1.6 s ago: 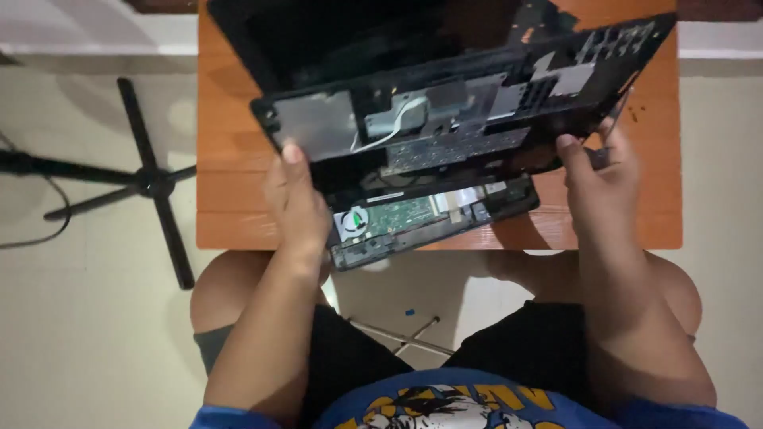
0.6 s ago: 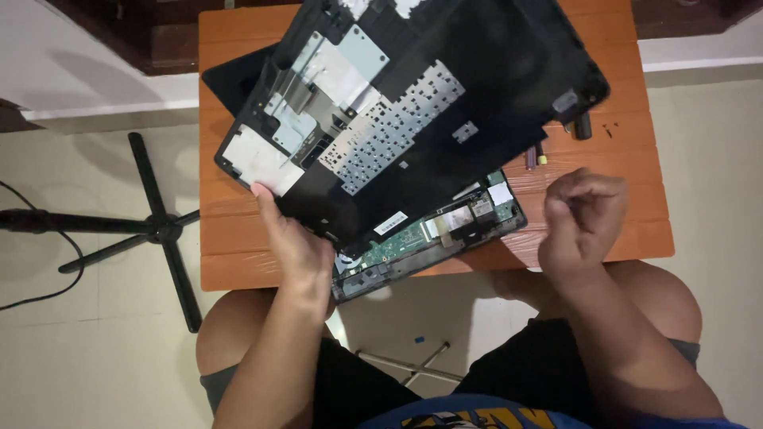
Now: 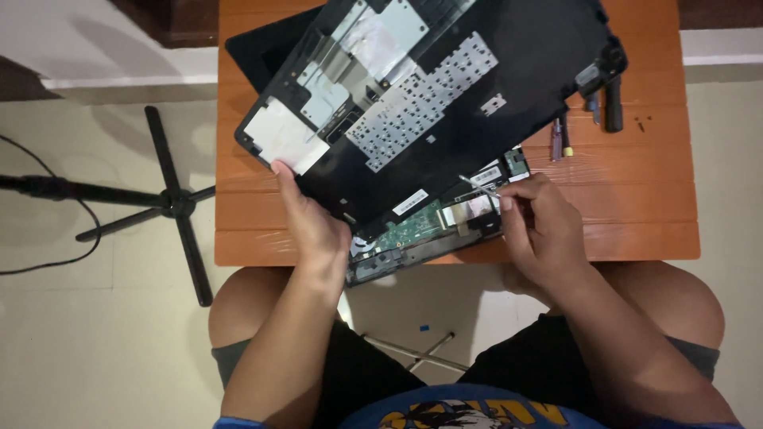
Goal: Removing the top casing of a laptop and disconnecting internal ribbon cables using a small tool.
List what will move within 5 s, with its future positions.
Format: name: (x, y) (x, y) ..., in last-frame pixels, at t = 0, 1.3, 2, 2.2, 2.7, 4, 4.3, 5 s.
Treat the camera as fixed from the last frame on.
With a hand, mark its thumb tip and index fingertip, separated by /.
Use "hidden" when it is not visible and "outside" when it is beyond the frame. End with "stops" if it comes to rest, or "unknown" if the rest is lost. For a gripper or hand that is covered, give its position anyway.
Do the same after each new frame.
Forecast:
black laptop top casing (keyboard panel): (432, 93) (427, 103) (428, 103) (429, 103) (430, 105) (438, 121) stops
small screwdriver with purple handle: (494, 195) (497, 190) (496, 189) (497, 188) (500, 192) (513, 197) (509, 195) (504, 195)
left hand: (265, 162)/(302, 140) (267, 165)/(304, 147) (266, 160)/(303, 145) (269, 161)/(305, 145) (270, 164)/(306, 149) (288, 176)/(320, 161) stops
right hand: (509, 200)/(504, 192) (508, 192)/(501, 187) (511, 191)/(498, 186) (509, 191)/(500, 185) (498, 196)/(491, 183) (503, 194)/(497, 182) (509, 196)/(496, 177) (507, 200)/(507, 184)

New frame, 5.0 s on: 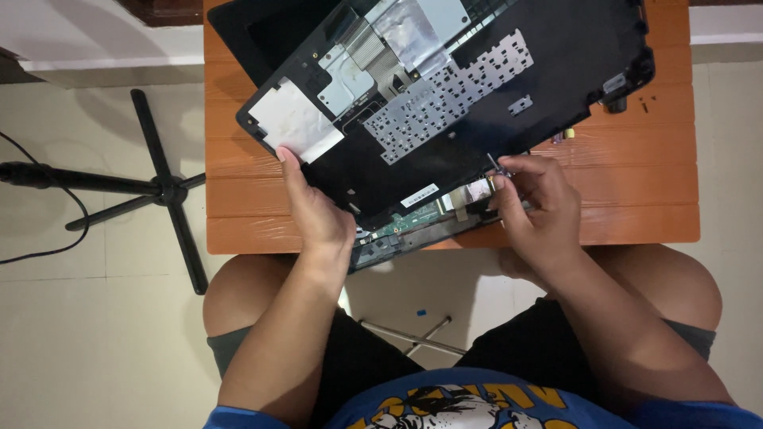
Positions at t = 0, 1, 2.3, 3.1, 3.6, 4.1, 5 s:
black laptop top casing (keyboard panel): (446, 86) (442, 68) (523, 126) (480, 123) (460, 82) (473, 100) (461, 138)
small screwdriver with purple handle: (503, 174) (531, 186) hidden (665, 105) (685, 114) (705, 123) (654, 142)
left hand: (272, 139)/(310, 122) (267, 145)/(320, 122) (331, 142)/(388, 132) (357, 164)/(365, 176) (364, 159)/(363, 170) (366, 149)/(378, 139) (417, 189)/(412, 163)
right hand: (505, 179)/(507, 163) (514, 192)/(523, 168) (613, 163)/(580, 115) (715, 123)/(617, 74) (639, 132)/(623, 115) (657, 139)/(637, 128) (618, 152)/(596, 144)

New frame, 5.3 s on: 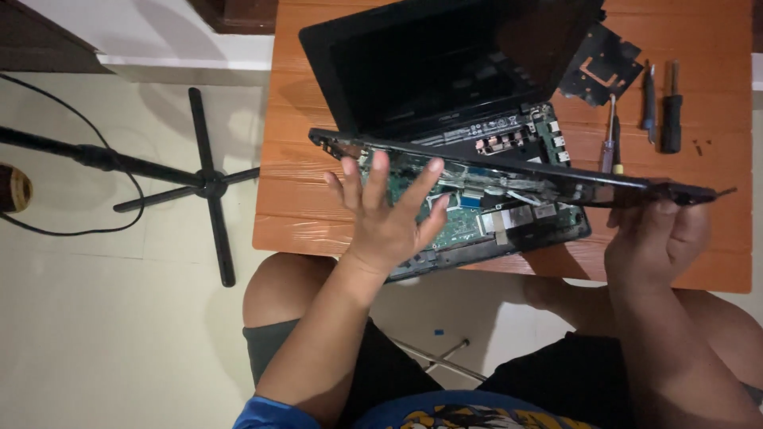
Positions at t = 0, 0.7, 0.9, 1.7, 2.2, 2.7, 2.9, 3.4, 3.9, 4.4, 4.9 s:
small screwdriver with purple handle: (713, 198) (712, 189) (713, 188) (712, 189) (711, 189) (713, 184) (720, 189) (732, 185) (709, 172) stops
left hand: (447, 194)/(441, 165) (442, 188)/(443, 186) (437, 186)/(442, 188) (438, 188)/(444, 173) (435, 193)/(416, 165) (332, 150)/(347, 133) (330, 155)/(350, 143) (328, 169)/(349, 159) (332, 163)/(348, 160) (333, 165)/(350, 164) (330, 166)/(341, 164)
right hand: (664, 202)/(648, 191) (665, 199)/(650, 195) (666, 198)/(647, 195) (664, 198)/(647, 195) (663, 197)/(651, 187) (661, 193)/(646, 189) (666, 197)/(659, 171) (681, 197)/(660, 181) (669, 183)/(648, 164) (677, 183)/(645, 171) (682, 176)/(649, 147)

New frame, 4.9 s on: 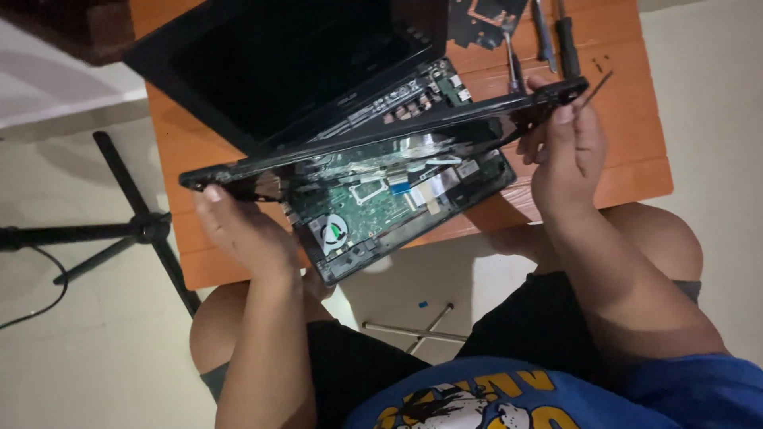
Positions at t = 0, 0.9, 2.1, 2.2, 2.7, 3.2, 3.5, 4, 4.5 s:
small screwdriver with purple handle: (587, 100) (591, 125) (587, 128) (587, 127) (601, 140) (513, 168) (506, 165) (514, 168) (518, 171)
left hand: (210, 194)/(228, 187) (210, 182)/(228, 172) (216, 178)/(225, 165) (219, 177)/(228, 168) (220, 178)/(226, 167) (244, 173)/(222, 166) (246, 173)/(219, 163) (241, 181)/(213, 163) (232, 181)/(236, 181)
right hand: (565, 107)/(533, 84) (580, 122)/(550, 106) (575, 124)/(545, 119) (575, 123)/(544, 119) (593, 133)/(560, 114) (489, 155)/(503, 111) (486, 151)/(495, 106) (491, 156)/(492, 126) (494, 161)/(496, 144)

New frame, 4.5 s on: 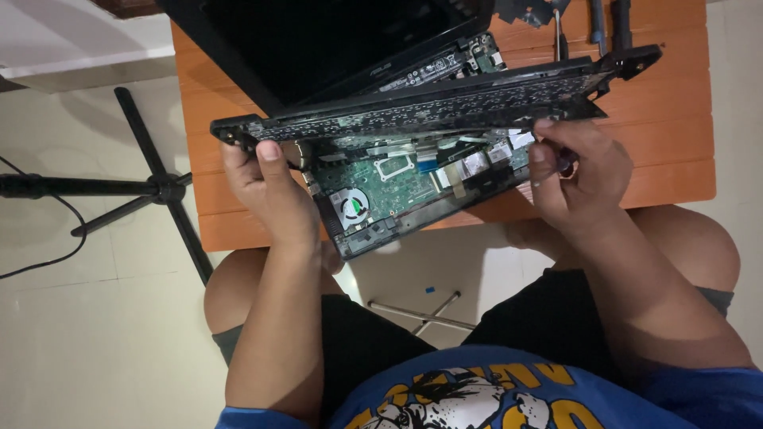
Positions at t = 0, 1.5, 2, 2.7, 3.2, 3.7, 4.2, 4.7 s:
small screwdriver with purple handle: (565, 160) (564, 165) (565, 165) (564, 163) (702, 130) (709, 97) (723, 86) (659, 71)
left hand: (266, 143)/(268, 145) (278, 154)/(261, 127) (277, 152)/(261, 123) (273, 151)/(260, 122) (272, 153)/(266, 139) (270, 145)/(270, 139) (267, 145)/(272, 145) (254, 146)/(264, 135)
right hand: (540, 146)/(544, 128) (541, 141)/(554, 110) (544, 142)/(555, 109) (543, 145)/(553, 111) (655, 86)/(663, 118) (657, 75)/(663, 101) (745, 71)/(653, 73) (622, 79)/(607, 109)

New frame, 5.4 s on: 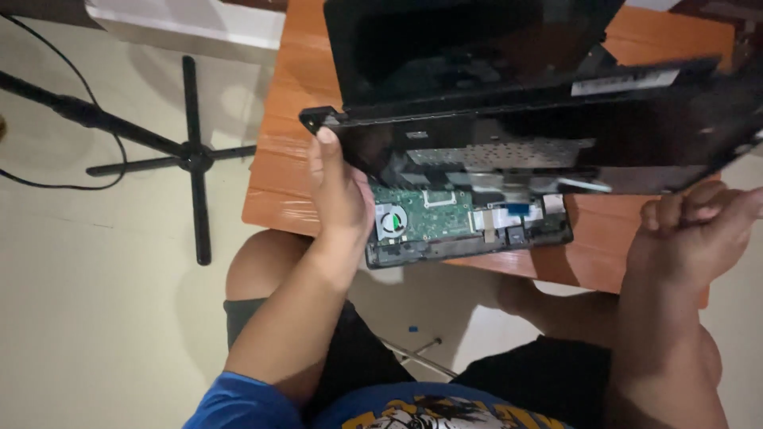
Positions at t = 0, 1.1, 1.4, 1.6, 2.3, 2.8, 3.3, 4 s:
black laptop top casing (keyboard panel): (531, 133) (560, 125) (554, 124) stops
left hand: (321, 137)/(339, 114) (403, 145)/(388, 115) stops
right hand: (762, 195)/(701, 222) (751, 196)/(658, 147) (744, 194)/(656, 146) (747, 194)/(655, 145) (745, 193)/(653, 150) stops

